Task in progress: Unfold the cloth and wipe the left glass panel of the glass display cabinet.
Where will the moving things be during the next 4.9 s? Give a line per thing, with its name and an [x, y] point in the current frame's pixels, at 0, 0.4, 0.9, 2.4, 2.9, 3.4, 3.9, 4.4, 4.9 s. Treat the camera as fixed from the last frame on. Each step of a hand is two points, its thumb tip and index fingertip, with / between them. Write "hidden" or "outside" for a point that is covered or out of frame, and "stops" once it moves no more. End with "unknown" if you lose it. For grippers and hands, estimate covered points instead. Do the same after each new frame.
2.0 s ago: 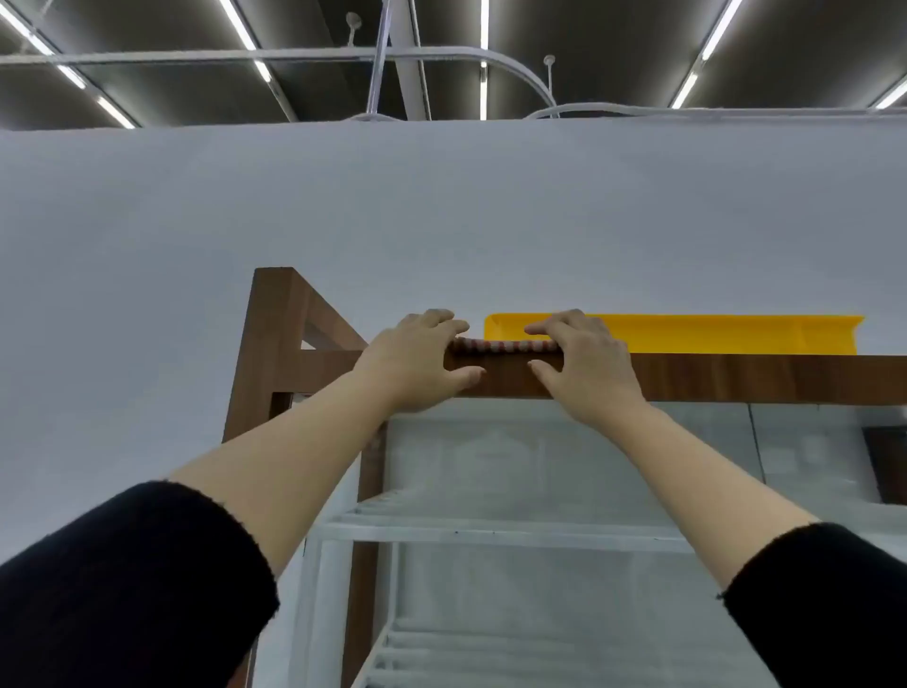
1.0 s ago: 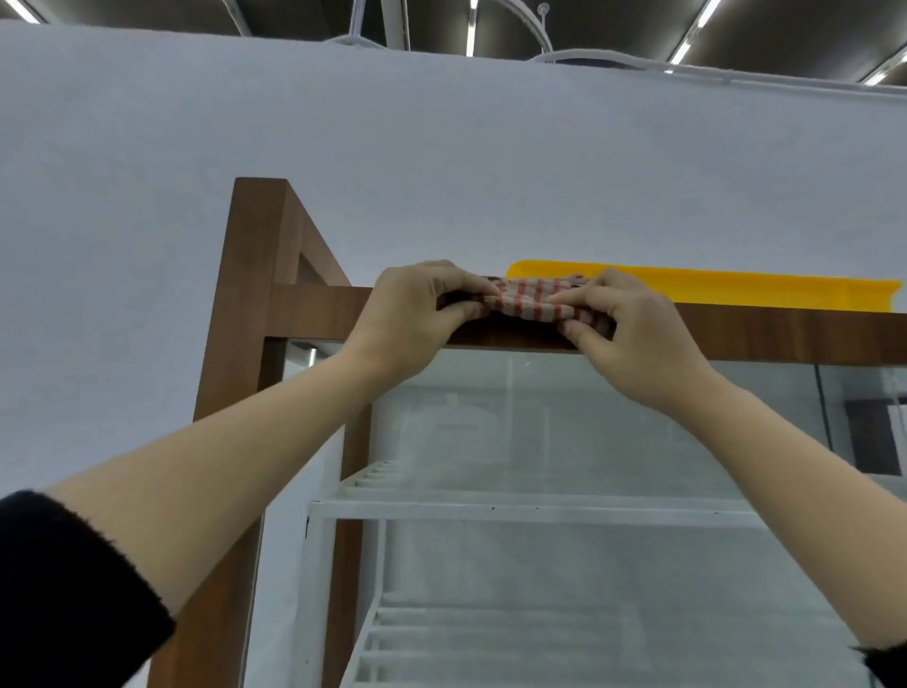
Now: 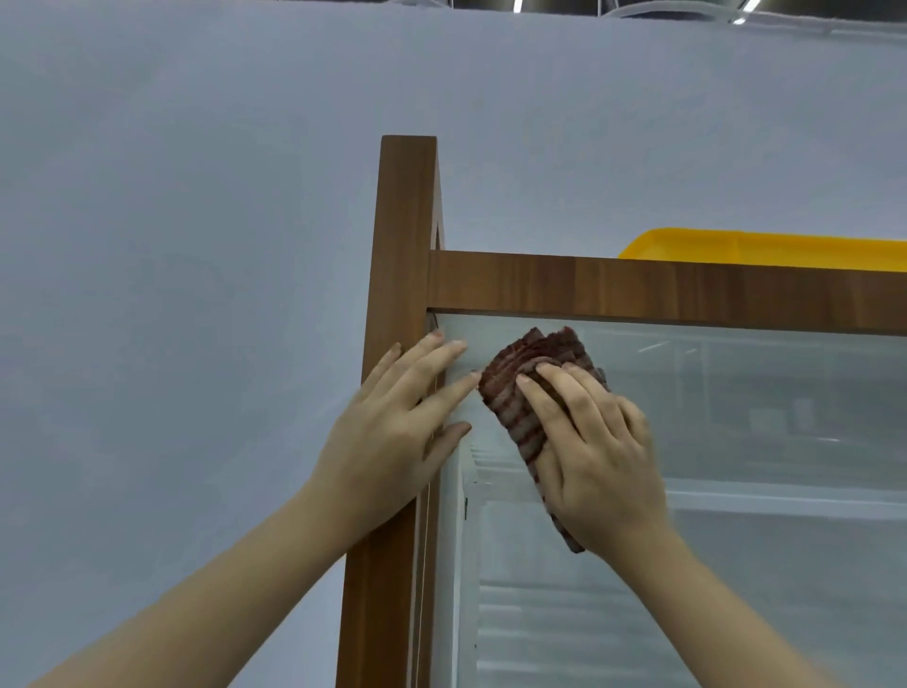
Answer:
red and grey striped cloth: [541, 418] [529, 424] [575, 421] [694, 447] [703, 432] [735, 467] [881, 480] [881, 484] outside
left hand: [463, 418]/[470, 369] [467, 429]/[452, 365] [470, 431]/[451, 362] [488, 445]/[455, 366] [627, 441]/[593, 363] [628, 441]/[593, 362] [626, 442]/[591, 361] [841, 467]/[792, 384] [842, 454]/[794, 376]
right hand: [543, 427]/[530, 374] [512, 429]/[506, 364] [553, 412]/[567, 350] [662, 434]/[672, 371] [671, 423]/[678, 358] [700, 456]/[704, 389] [846, 461]/[854, 396] [851, 473]/[851, 404] outside

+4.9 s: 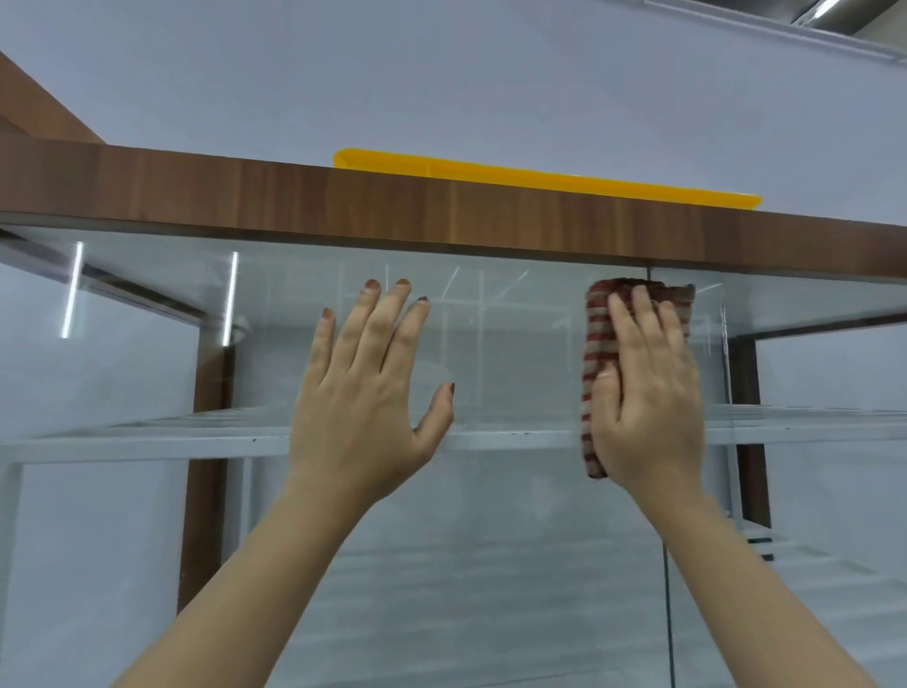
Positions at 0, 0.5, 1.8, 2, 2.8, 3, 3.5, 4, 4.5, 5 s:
red and grey striped cloth: [632, 372] [614, 352] [503, 428] [392, 479] outside [57, 529] [61, 513] [56, 537] [213, 552] [277, 512]
left hand: [443, 381]/[415, 302] [443, 381]/[415, 297] [371, 421]/[357, 334] [131, 478]/[127, 381] outside outside outside outside outside [154, 519]/[137, 423]
right hand: [606, 362]/[617, 297] [589, 342]/[594, 277] [493, 419]/[489, 369] [396, 464]/[386, 422] outside [27, 522]/[57, 438] [35, 504]/[63, 415] [31, 530]/[48, 441] [187, 543]/[217, 452] [240, 506]/[262, 419]

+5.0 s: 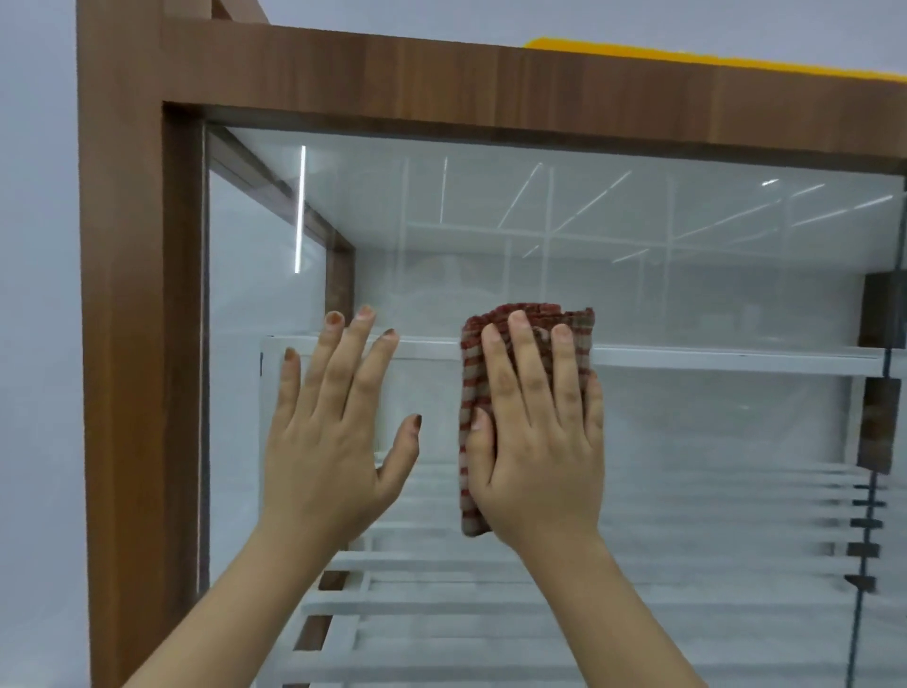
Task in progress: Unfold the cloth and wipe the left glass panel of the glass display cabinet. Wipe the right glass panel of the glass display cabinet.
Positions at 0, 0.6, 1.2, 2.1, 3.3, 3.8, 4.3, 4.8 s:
red and grey striped cloth: [522, 411] [572, 407] [668, 441] [797, 481] outside [788, 480] [332, 601] [285, 621]
left hand: [411, 410]/[385, 325] [412, 412]/[381, 328] [410, 411]/[383, 326] [607, 423]/[590, 344] [605, 423]/[589, 344] [591, 458]/[582, 375] [188, 598]/[183, 502] [224, 593]/[208, 506]
right hand: [484, 403]/[501, 326] [537, 401]/[550, 326] [631, 430]/[645, 362] [752, 468]/[772, 400] [880, 435]/outside [796, 465]/[790, 409] [332, 594]/[324, 524] [251, 606]/[265, 535]

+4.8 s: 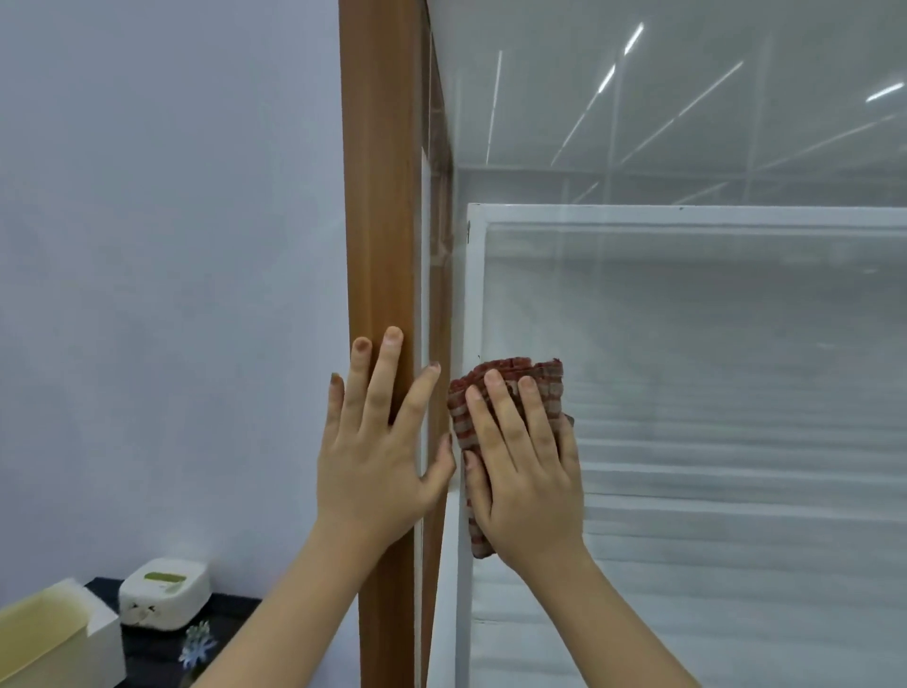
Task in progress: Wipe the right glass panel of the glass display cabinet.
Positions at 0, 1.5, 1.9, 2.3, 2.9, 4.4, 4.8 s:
red and grey striped cloth: [507, 448] [697, 441] [701, 443] [770, 409] [802, 421] outside outside
left hand: [447, 429]/[429, 357] [446, 429]/[429, 366] [592, 427]/[585, 350] [599, 420]/[592, 347] [596, 420]/[586, 347] [773, 432]/[768, 355] [771, 433]/[764, 356]
right hand: [474, 438]/[481, 380] [664, 425]/[687, 367] [669, 429]/[688, 368] [736, 406]/[760, 333] [763, 416]/[784, 344] outside outside

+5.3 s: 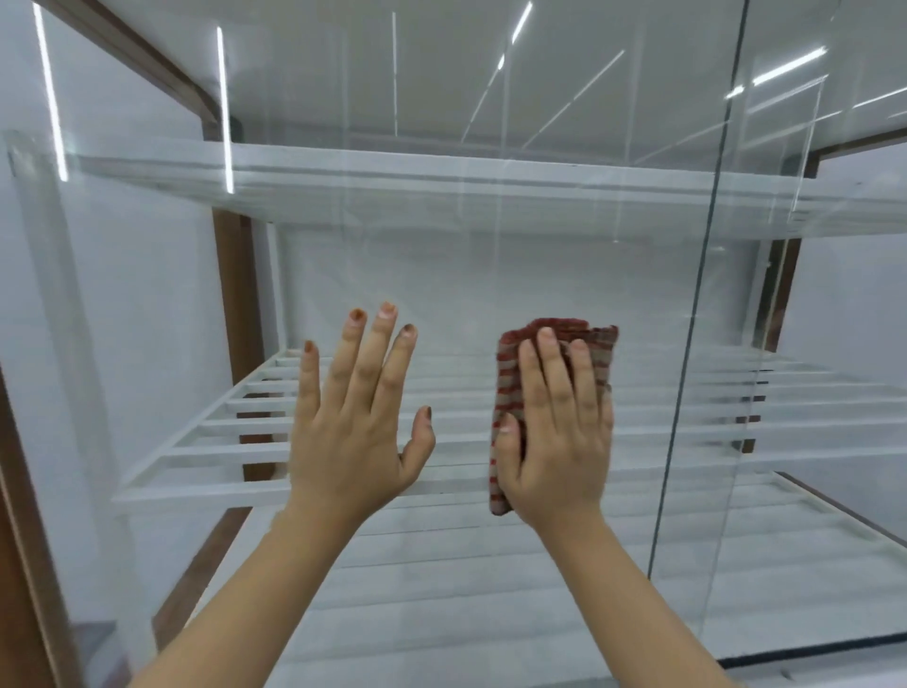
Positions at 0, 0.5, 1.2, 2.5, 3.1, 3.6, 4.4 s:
red and grey striped cloth: [548, 413] [488, 403] [183, 588] [250, 644] [279, 638] [228, 633] [352, 633]
left hand: [418, 397]/[399, 317] [320, 434]/[313, 350] [70, 603]/[31, 529] [76, 656]/[50, 562] [78, 650]/[50, 560] [79, 644]/[51, 554] [202, 636]/[166, 564]
right hand: [513, 404]/[533, 338] [486, 394]/[480, 337] [162, 579]/[150, 524] [211, 640]/[219, 576] [245, 634]/[258, 569] [189, 631]/[194, 566] [316, 637]/[333, 569]

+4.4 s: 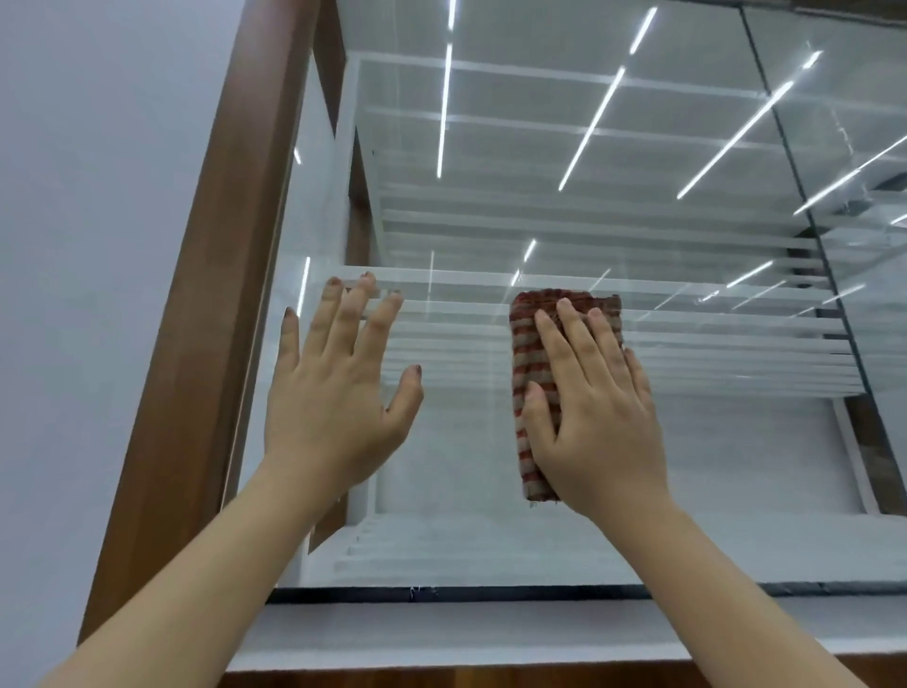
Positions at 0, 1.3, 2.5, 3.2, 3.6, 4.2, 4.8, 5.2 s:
red and grey striped cloth: [567, 392] [697, 418] [781, 440] [857, 411] [880, 403] outside outside outside
left hand: [416, 363]/[395, 284] [412, 368]/[392, 291] [625, 414]/[594, 337] [622, 419]/[583, 342] [820, 428]/[756, 349] [812, 426]/[759, 346] [899, 432]/[844, 359] [896, 434]/[846, 360]
right hand: [531, 381]/[543, 312] [666, 404]/[671, 338] [746, 427]/[749, 359] [832, 396]/[830, 333] [855, 395]/[843, 331] [881, 411]/[874, 345] outside outside

